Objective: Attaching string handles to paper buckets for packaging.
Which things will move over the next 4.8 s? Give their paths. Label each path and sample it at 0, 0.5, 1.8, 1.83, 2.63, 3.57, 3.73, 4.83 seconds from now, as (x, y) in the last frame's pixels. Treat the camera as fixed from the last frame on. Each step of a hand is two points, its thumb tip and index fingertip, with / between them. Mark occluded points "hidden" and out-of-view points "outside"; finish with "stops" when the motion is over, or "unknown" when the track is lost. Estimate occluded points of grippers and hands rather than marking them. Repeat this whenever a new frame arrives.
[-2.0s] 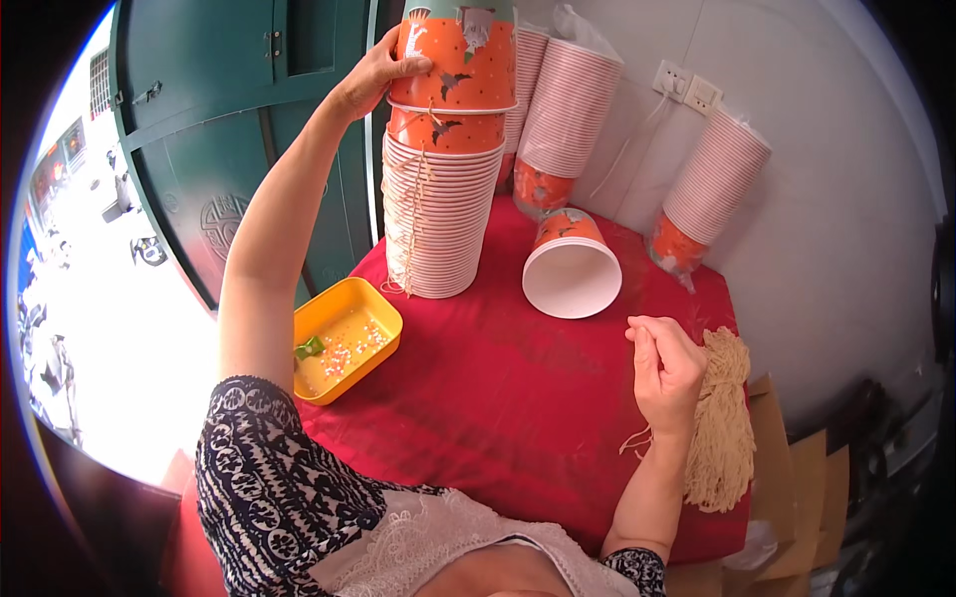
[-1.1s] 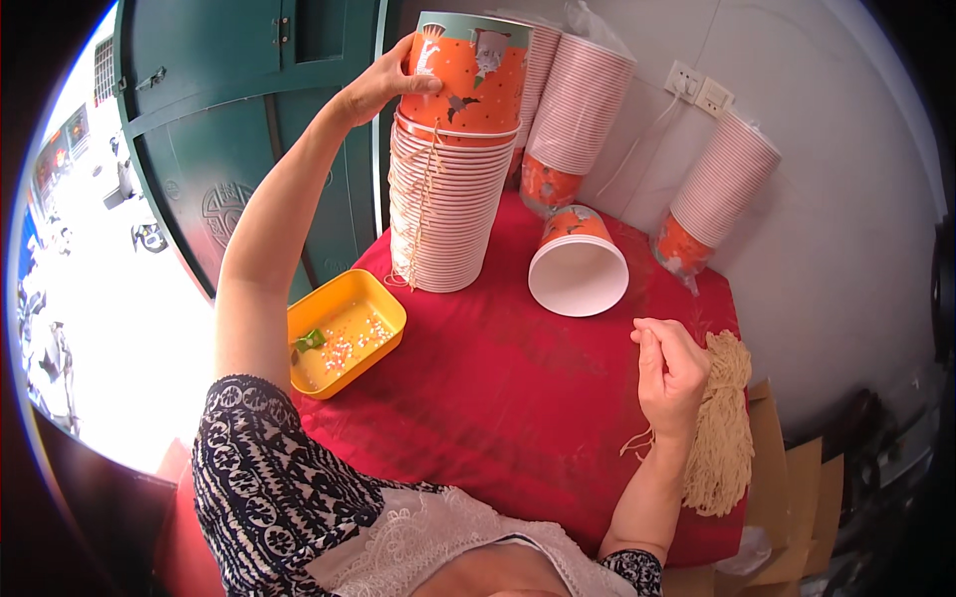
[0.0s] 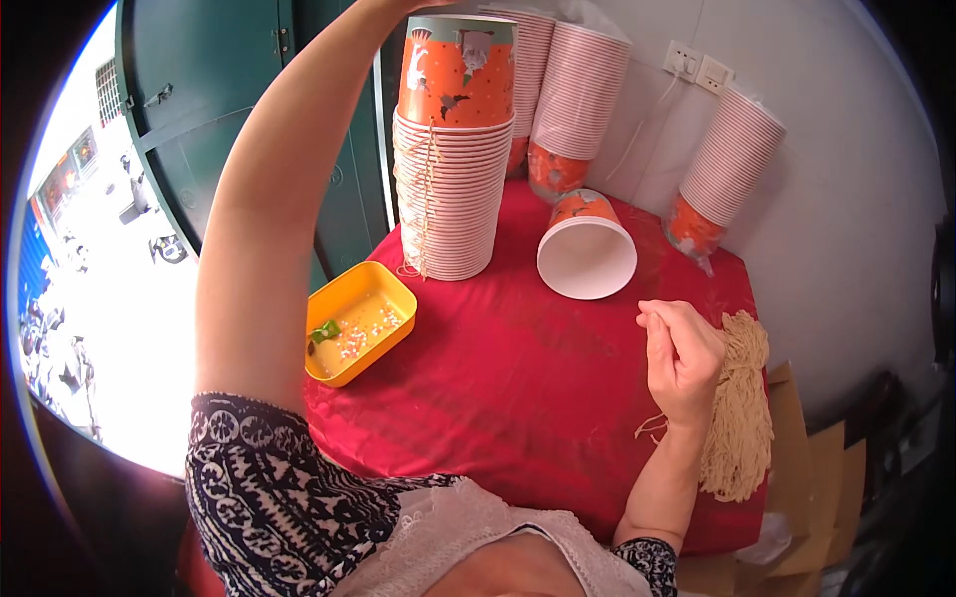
orange printed paper bucket with string handle: (457, 72) (484, 77) (461, 106) stops
orange printed paper bucket: (586, 252) (586, 252) (580, 209) (578, 207) (563, 259) (579, 259) (582, 262) (605, 334)
nested orange paper buckets: (583, 209) (583, 209) (586, 197) (585, 196) (580, 220) (575, 214) (580, 235) (580, 235)
left hand: outside (556, 32)/(527, 33) (513, 245)/(509, 242) (517, 245)/(512, 242) (513, 265)/(502, 266) (531, 269)/(525, 267) (533, 272)/(528, 264) (577, 286)/(585, 264)
right hand: (657, 311)/(650, 304) (672, 324)/(674, 318) (668, 346)/(685, 357) (669, 345)/(684, 358) (615, 288)/(623, 288) (619, 282)/(628, 289) (621, 282)/(629, 285) (667, 312)/(660, 302)

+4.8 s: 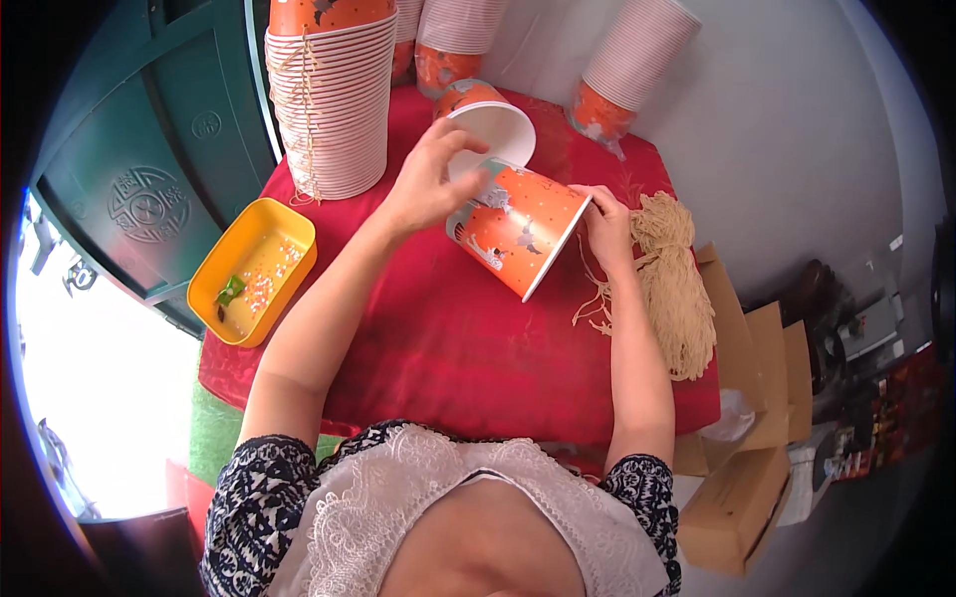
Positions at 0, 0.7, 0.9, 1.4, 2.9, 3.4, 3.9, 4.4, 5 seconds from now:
left hand: (479, 177)/(485, 153) (478, 247)/(512, 169) (482, 241)/(502, 196) (483, 272)/(486, 265) (479, 288)/(475, 285) (463, 282)/(462, 278) (245, 244)/(239, 248) (311, 225)/(313, 215) (438, 273)/(457, 245)
right hand: (581, 195)/(572, 186) (547, 254)/(534, 246) (536, 264)/(531, 256) (510, 286)/(515, 261) (484, 303)/(496, 289) (481, 304)/(494, 294) (477, 304)/(490, 294) (522, 303)/(528, 292) (577, 315)/(583, 313)

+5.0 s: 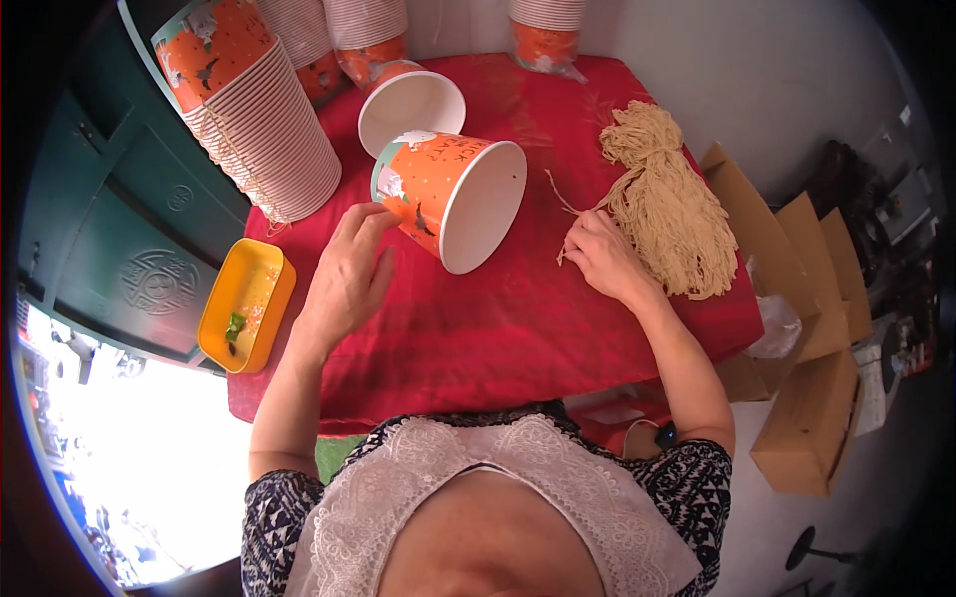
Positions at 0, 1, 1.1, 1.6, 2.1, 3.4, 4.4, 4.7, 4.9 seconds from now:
orange printed paper bucket: (448, 196) (448, 196) (448, 196) (448, 196) (449, 191) (410, 242) (410, 239) (407, 242) (395, 246)
beige piece of string: (586, 218) (548, 268) (551, 277) (560, 278) (563, 273) (535, 283) (529, 278) (545, 268) (547, 255)
left hand: (388, 252)/(393, 220) (455, 305)/(448, 313) (451, 303)/(447, 313) (423, 283)/(424, 274) (418, 222)/(413, 214) (425, 262)/(437, 268) (441, 289)/(438, 295) (436, 288)/(429, 292) (428, 283)/(421, 287)
right hand: (571, 253)/(576, 249) (467, 307)/(479, 300) (464, 305)/(476, 301) (478, 311)/(485, 315) (481, 315)/(489, 321) (463, 313)/(477, 319) (454, 297)/(468, 304) (471, 256)/(473, 299) (465, 257)/(475, 299)

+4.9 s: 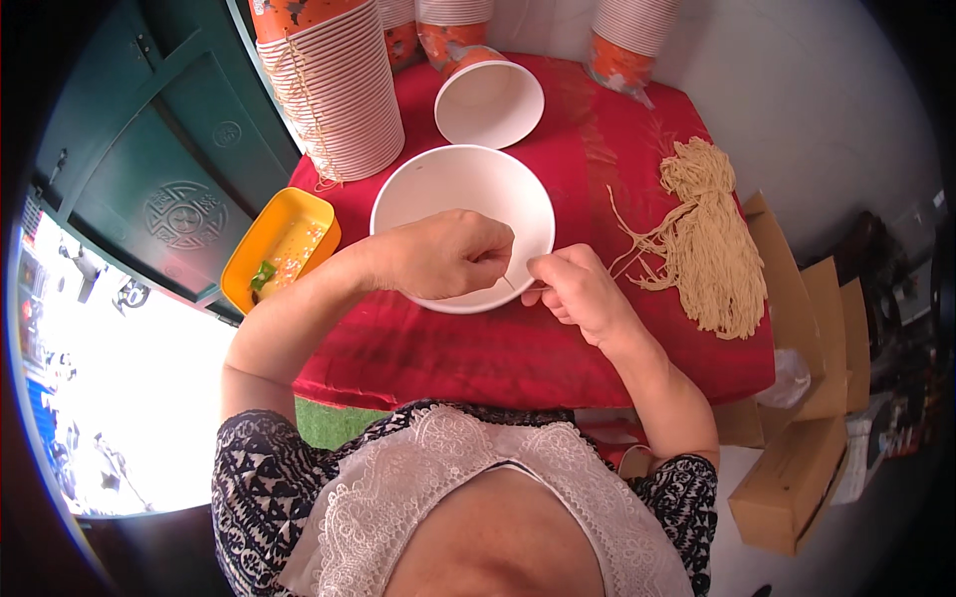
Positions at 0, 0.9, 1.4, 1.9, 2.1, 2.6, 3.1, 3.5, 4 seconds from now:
orange printed paper bucket: (462, 228) (449, 190) (451, 190) (452, 189) stops
beige piece of string: (612, 269) (603, 264) (586, 249) (590, 244) (593, 245) (590, 245) stops
left hand: (492, 272)/(482, 275) (495, 235)/(493, 238) (495, 236)/(494, 239) (497, 238)/(496, 241) (495, 234)/(494, 237) (495, 234)/(493, 239) (495, 234)/(495, 239) (500, 227)/(496, 229) (500, 234)/(493, 237)
right hand: (531, 254)/(530, 297) (510, 223)/(518, 231) (504, 252)/(506, 255) (510, 238)/(511, 242) (528, 247)/(518, 244) (513, 239)/(503, 220) (506, 237)/(505, 232) (509, 231)/(512, 231) (508, 241)/(512, 240)

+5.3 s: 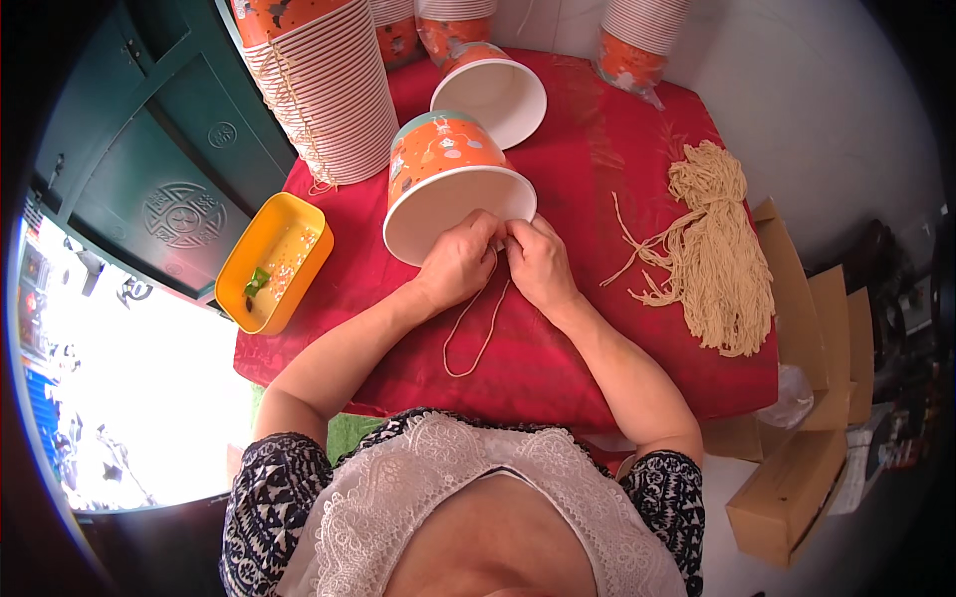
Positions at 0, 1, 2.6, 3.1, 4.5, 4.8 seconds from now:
beige piece of string: (475, 328) (476, 329) (483, 323) (482, 322) (490, 313) (487, 314)
left hand: (490, 247)/(497, 235) (492, 243)/(488, 239) (495, 250)/(495, 243) (493, 248)/(492, 244) (500, 230)/(499, 239) (496, 225)/(496, 235)
right hand: (511, 237)/(507, 228) (508, 241)/(507, 234) (516, 248)/(511, 248) (511, 252)/(509, 253) (511, 240)/(515, 234) (505, 237)/(511, 235)

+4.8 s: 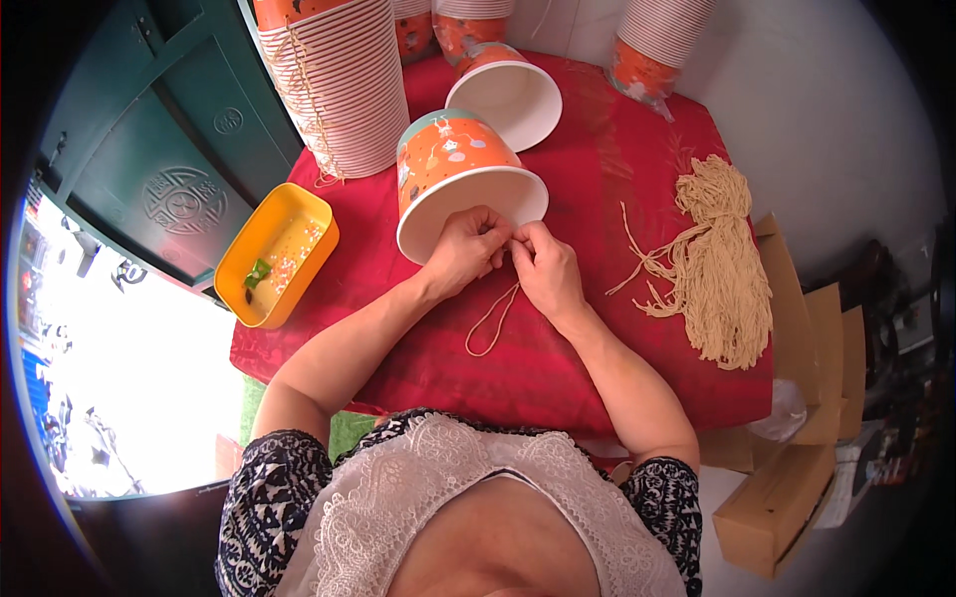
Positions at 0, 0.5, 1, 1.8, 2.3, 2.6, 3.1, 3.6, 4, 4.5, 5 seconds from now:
orange printed paper bucket: (468, 182) (473, 181) (470, 182) (472, 182) (472, 180) (472, 181) (468, 181) (466, 182) (470, 176) (489, 217) (486, 246)
beige piece of string: (494, 316) (497, 315) (497, 316) (496, 317) (495, 315) (494, 316) (496, 319) (494, 321) (496, 314) (525, 312) (528, 315)
left hand: (508, 228)/(508, 239) (504, 233)/(507, 235) (500, 249)/(500, 245) (500, 245)/(500, 241) (503, 244)/(499, 241) (502, 249)/(501, 246) (492, 240)/(490, 241) (495, 237)/(490, 237) (495, 237)/(491, 237) (516, 334)/(517, 318) (449, 232)/(495, 176)
right hand: (517, 241)/(523, 239) (519, 238)/(523, 237) (519, 239)/(525, 237) (516, 245)/(518, 243) (516, 244)/(515, 247) (514, 244)/(514, 246) (521, 255)/(522, 250) (527, 259)/(523, 254) (527, 240)/(536, 248) (572, 208)/(573, 204) (568, 243)/(565, 228)

